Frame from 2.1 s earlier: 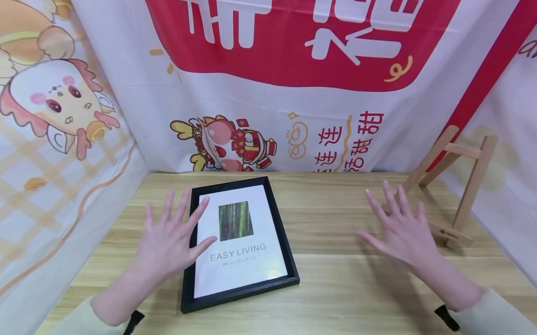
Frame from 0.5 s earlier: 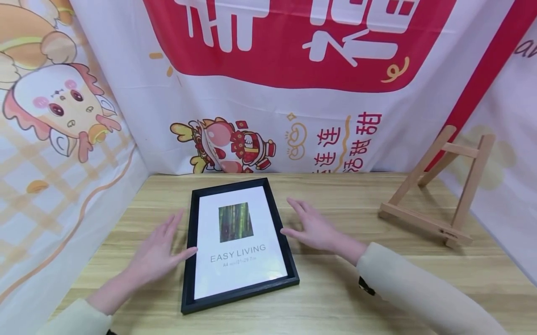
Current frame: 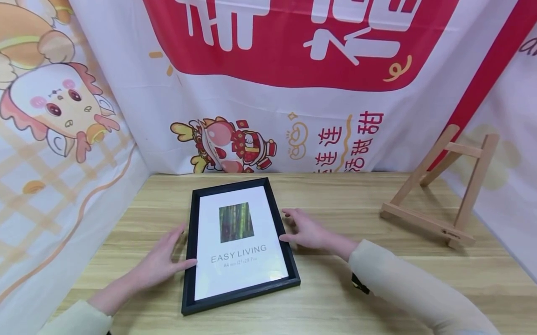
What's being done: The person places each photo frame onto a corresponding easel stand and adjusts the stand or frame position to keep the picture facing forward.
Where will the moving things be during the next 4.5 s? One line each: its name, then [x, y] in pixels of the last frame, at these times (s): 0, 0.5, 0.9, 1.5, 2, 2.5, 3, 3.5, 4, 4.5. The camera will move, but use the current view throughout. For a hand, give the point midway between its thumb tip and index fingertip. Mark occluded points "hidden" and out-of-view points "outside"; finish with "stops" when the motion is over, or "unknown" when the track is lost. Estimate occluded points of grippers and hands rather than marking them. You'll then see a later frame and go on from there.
black photo frame with bamboo print: [238, 241] [238, 241] [238, 242] [239, 241] [240, 235] [245, 215] [264, 195] [296, 184] [327, 175] [355, 161]
left hand: [188, 239] [191, 246] [189, 247] [190, 247] [189, 243] [191, 224] [212, 204] [242, 195] [269, 185] [293, 170]
right hand: [277, 221] [275, 226] [275, 227] [275, 228] [276, 221] [285, 204] [311, 194] [343, 194] [375, 191] [402, 185]

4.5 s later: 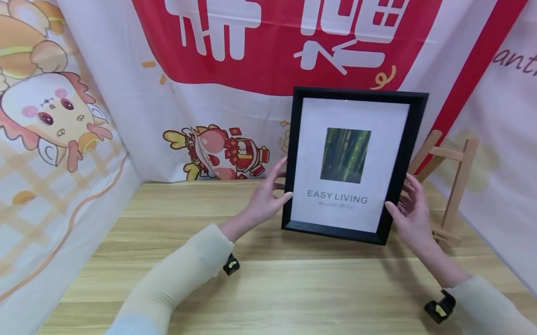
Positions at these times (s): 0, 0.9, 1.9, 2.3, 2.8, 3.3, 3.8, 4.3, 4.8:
black photo frame with bamboo print: [346, 166] [412, 143] [449, 151] [453, 155] [456, 155] [452, 156] stops
left hand: [286, 175] [342, 148] [374, 156] [377, 157] [376, 167] [374, 171] [372, 186] [372, 192] [371, 191]
right hand: [391, 187] [458, 174] [501, 183] [502, 188] [506, 188] [501, 185] [496, 201] [471, 219] [469, 219]

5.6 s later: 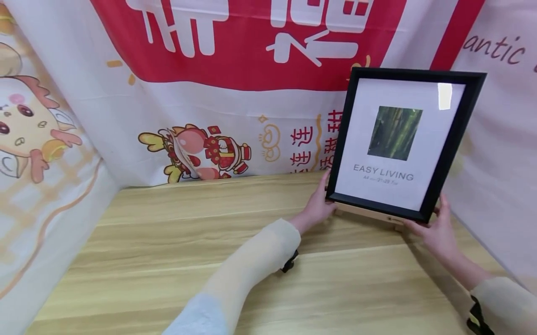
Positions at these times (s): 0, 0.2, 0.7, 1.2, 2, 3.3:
black photo frame with bamboo print: [394, 143] [385, 144] [362, 146] [342, 147] [305, 149] [276, 148]
small wooden easel stand: [383, 182] [375, 183] [356, 185] [336, 186] [302, 186] [276, 185]
left hand: [329, 187] [322, 189] [304, 193] [286, 198] [255, 203] [231, 205]
right hand: [416, 204] [408, 203] [390, 204] [370, 204] [338, 202] [313, 199]

